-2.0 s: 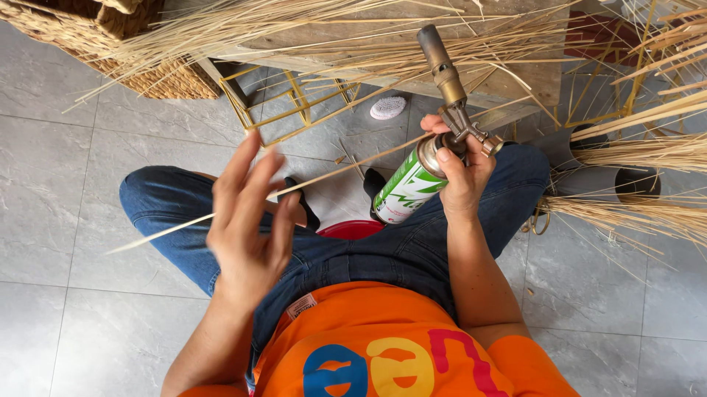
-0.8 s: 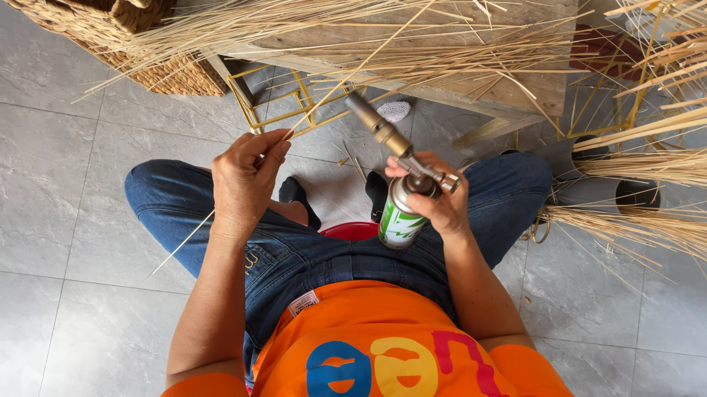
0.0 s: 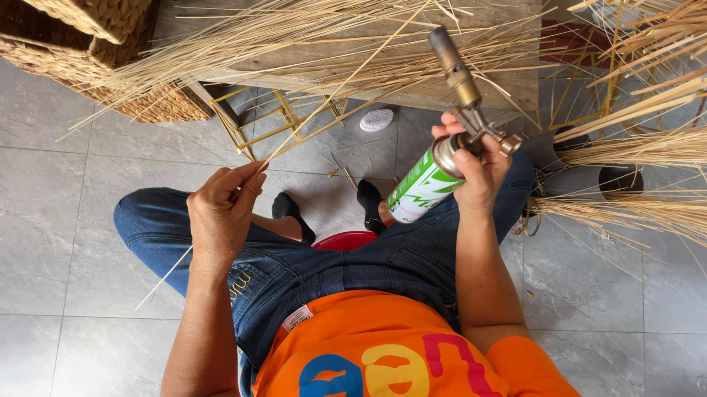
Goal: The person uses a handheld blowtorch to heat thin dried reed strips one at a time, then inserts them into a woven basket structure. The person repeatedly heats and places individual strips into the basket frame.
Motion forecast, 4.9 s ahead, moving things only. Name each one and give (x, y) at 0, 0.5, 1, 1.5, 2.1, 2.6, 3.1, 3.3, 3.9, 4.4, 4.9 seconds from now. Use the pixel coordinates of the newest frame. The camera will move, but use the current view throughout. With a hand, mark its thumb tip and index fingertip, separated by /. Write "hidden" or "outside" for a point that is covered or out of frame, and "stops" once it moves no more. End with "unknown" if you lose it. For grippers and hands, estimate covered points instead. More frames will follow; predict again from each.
blowtorch with green and white gas can: (451, 158) (456, 157) (465, 152) (407, 194) (438, 170) (457, 160) (474, 155) (478, 154) (467, 148) (458, 155) (392, 198)
thin dried reed strip: (281, 148) (283, 149) (282, 153) (276, 156) (275, 157) (322, 129) (398, 77) hidden hidden hidden hidden
thin dried reed strip: hidden hidden hidden hidden hidden hidden hidden hidden (341, 36) (337, 42) (286, 119)
left hand: (263, 176)/(258, 163) (263, 180)/(260, 165) (264, 182)/(259, 167) (263, 180)/(260, 165) (264, 178)/(260, 163) (317, 138)/(316, 129) (404, 64)/(403, 58) (370, 54)/(373, 46) (336, 45)/(336, 47) (331, 45)/(334, 41) (263, 144)/(263, 132)
right hand: (459, 153)/(456, 125) (464, 152)/(460, 126) (477, 147)/(471, 120) (411, 195)/(399, 171) (446, 165)/(439, 139) (463, 157)/(463, 133) (483, 155)/(485, 132) (486, 154)/(487, 133) (472, 146)/(473, 126) (462, 154)/(463, 132) (394, 205)/(385, 176)

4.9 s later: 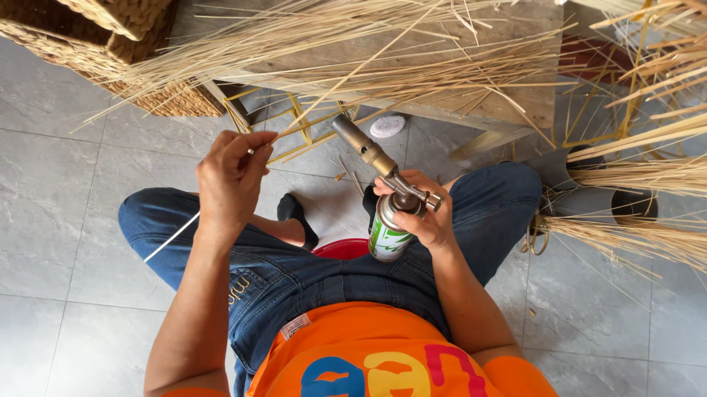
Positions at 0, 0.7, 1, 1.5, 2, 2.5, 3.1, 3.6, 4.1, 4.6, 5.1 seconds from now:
blowtorch with green and white gas can: (395, 208) (464, 176) (477, 167) (468, 171) (422, 199) (400, 208) (477, 169) (429, 189) (396, 192) (418, 180) (422, 187)
thin dried reed strip: (294, 122) (283, 149) (286, 151) (277, 153) (277, 143) (283, 141) (290, 151) (76, 138) (176, 175) (305, 165) (278, 154)
left hand: (269, 146)/(270, 135) (238, 190)/(240, 177) (237, 193)/(239, 178) (232, 193)/(232, 181) (248, 176)/(248, 160) (260, 168)/(249, 166) (242, 194)/(234, 186) (153, 155)/(141, 152) (333, 180)/(325, 172) (279, 186)/(274, 157) (257, 172)/(256, 164)
right hand: (397, 216)/(390, 186) (476, 177)/(476, 145) (488, 164)/(487, 136) (478, 169)/(476, 139) (429, 203)/(422, 170) (406, 212)/(397, 181) (491, 167)/(488, 137) (444, 187)/(435, 155) (407, 191)/(394, 163) (426, 176)/(418, 151) (433, 183)/(422, 153)

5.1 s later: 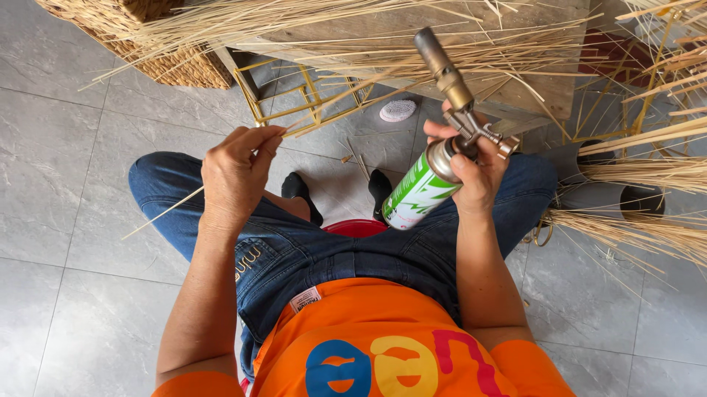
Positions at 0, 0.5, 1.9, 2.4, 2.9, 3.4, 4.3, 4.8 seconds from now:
blowtorch with green and white gas can: (445, 161) (419, 180) (489, 146) (492, 148) (420, 189) (435, 173) (481, 159) (498, 155)
thin dried reed strip: (300, 120) (296, 106) (295, 114) (294, 120) (304, 112) (300, 116) (360, 94) (427, 69)
left hand: (279, 137)/(278, 129) (269, 133)/(266, 120) (258, 146)/(258, 133) (259, 148)/(257, 136) (272, 141)/(270, 127) (276, 141)/(273, 127) (346, 105)/(346, 95) (421, 66)/(420, 63)
right hand: (457, 157)/(447, 127) (425, 179)/(419, 150) (503, 139)/(499, 114) (507, 144)/(503, 117) (423, 192)/(416, 164) (442, 171)/(441, 142) (485, 157)/(491, 134) (507, 155)/(511, 133)

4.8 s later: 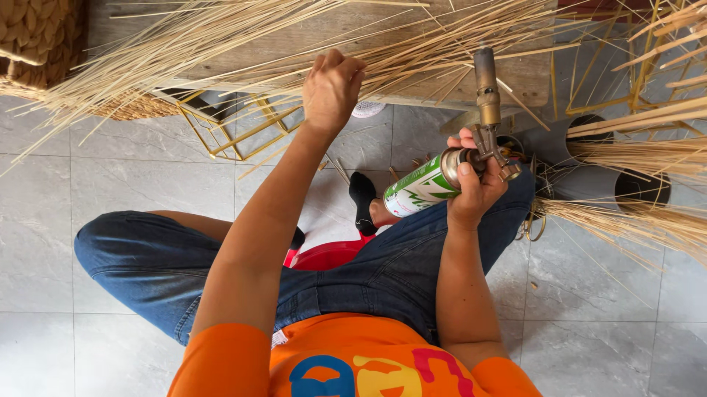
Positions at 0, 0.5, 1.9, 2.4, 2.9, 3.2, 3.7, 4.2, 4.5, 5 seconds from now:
blowtorch with green and white gas can: (456, 168) (453, 160) (440, 160) (444, 159) (438, 157) (439, 152) (442, 144) (445, 154) (433, 168) (338, 236)
thin dried reed strip: hidden hidden hidden hidden hidden hidden outside outside (235, 87) (197, 153)
left hand: (363, 70)/(361, 67) (306, 21)/(302, 25) outside unknown
right hand: (465, 168)/(468, 141) (461, 159)/(464, 133) (445, 156)/(448, 134) (446, 155)/(449, 133) (440, 154)/(444, 132) (443, 151)/(447, 127) (448, 142)/(451, 120) (450, 151)/(454, 129) (437, 167)/(438, 142) (343, 243)/(334, 207)

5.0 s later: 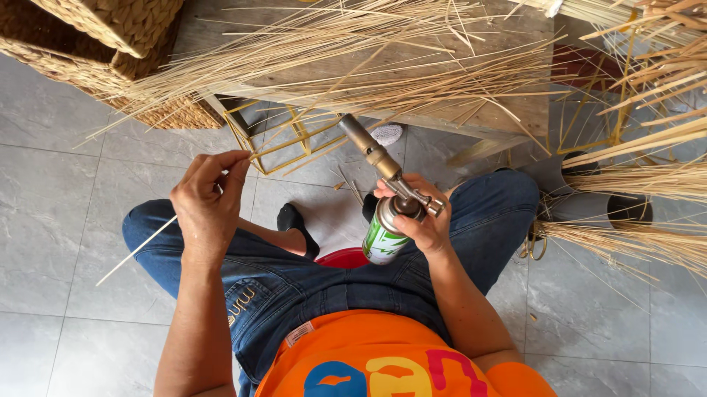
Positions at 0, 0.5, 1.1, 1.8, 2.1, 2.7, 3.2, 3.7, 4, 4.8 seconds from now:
blowtorch with green and white gas can: (394, 212) (450, 190) (475, 179) (476, 181) (510, 170) (396, 238) (434, 213) (436, 213) (488, 184) (412, 193)
thin dried reed strip: (289, 127) (280, 150) (273, 170) (275, 172) (280, 166) (284, 164) (287, 165) (283, 166) (282, 167) (154, 81)
left hand: (246, 161)/(244, 155) (235, 188)/(232, 180) (227, 204)/(223, 196) (225, 208)/(222, 201) (223, 210)/(220, 202) (239, 195)/(235, 184) (242, 196)/(238, 186) (238, 200)/(234, 190) (234, 203)/(231, 193) (191, 117)/(190, 112)
right hand: (399, 217)/(392, 186) (457, 192)/(456, 161) (484, 176)/(483, 148) (488, 177)/(485, 151) (521, 166)/(520, 140) (401, 244)/(391, 214) (443, 214)/(438, 183) (445, 214)/(440, 185) (499, 180)/(498, 154) (421, 188)/(412, 163)

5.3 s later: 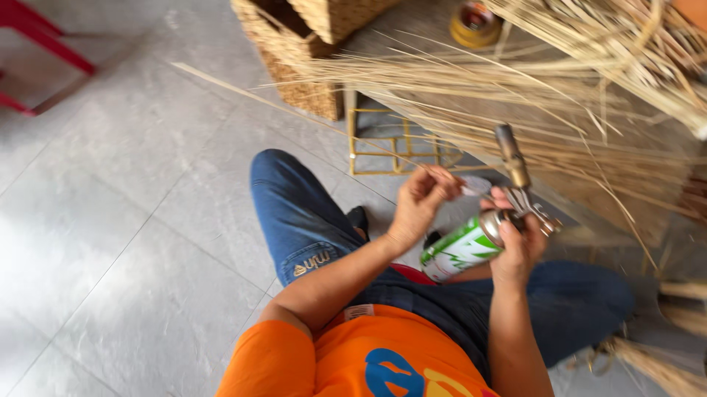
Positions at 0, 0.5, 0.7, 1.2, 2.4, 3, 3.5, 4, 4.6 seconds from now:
blowtorch with green and white gas can: (494, 226) (503, 223) (508, 223) (520, 228) (562, 244) (589, 246) (501, 245) (586, 242) (587, 240)
thin dried reed strip: (326, 126) (404, 165) (444, 195) (394, 171) (424, 161) (411, 172) (420, 154) (465, 145) (555, 136)
left hand: (450, 183)/(447, 182) (448, 215)/(452, 199) (426, 201)/(428, 187) (388, 177)/(386, 170) (379, 180)/(384, 168) (371, 185)/(377, 174) (382, 169)/(385, 160) (429, 154)/(433, 147) (552, 134)/(560, 125)
right hand: (504, 224)/(504, 200) (516, 220)/(509, 200) (522, 218)/(512, 200) (532, 225)/(529, 201) (575, 243)/(579, 218) (602, 245)/(605, 223) (502, 246)/(507, 219) (595, 240)/(604, 223) (595, 243)/(604, 224)

